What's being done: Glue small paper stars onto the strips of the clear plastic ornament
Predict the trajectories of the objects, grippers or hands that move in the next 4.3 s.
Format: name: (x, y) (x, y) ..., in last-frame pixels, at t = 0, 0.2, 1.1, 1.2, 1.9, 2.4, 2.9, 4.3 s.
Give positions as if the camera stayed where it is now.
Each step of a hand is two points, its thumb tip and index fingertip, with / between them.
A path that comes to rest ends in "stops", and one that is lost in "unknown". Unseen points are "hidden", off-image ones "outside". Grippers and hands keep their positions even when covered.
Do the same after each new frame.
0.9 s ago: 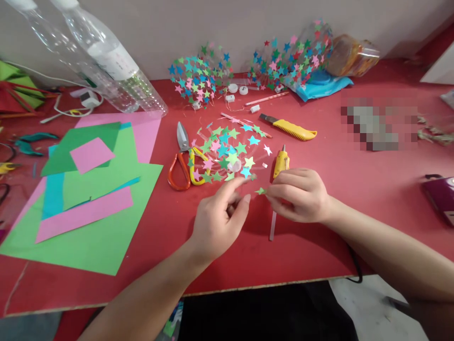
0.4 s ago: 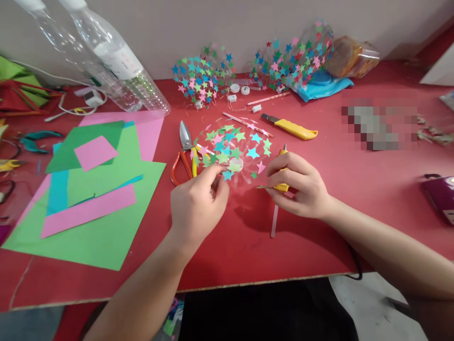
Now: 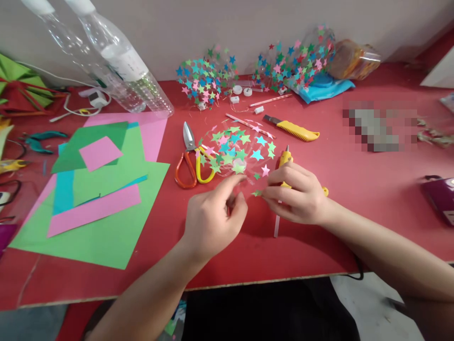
small green paper star: (257, 193) (257, 192) (254, 187) (255, 187) (252, 187) (262, 183) (266, 190) (263, 182)
left hand: (237, 195)/(246, 181) (243, 196)/(251, 181) (250, 193)/(254, 187) (250, 193)/(254, 188) (249, 190)/(252, 189) (248, 182)/(246, 185) (252, 179)/(246, 180) (252, 181)/(247, 185)
right hand: (267, 194)/(267, 199) (266, 192)/(266, 197) (263, 190)/(261, 190) (263, 188)/(262, 189) (262, 184)/(261, 188) (274, 186)/(267, 188) (281, 186)/(271, 189) (268, 194)/(259, 192)

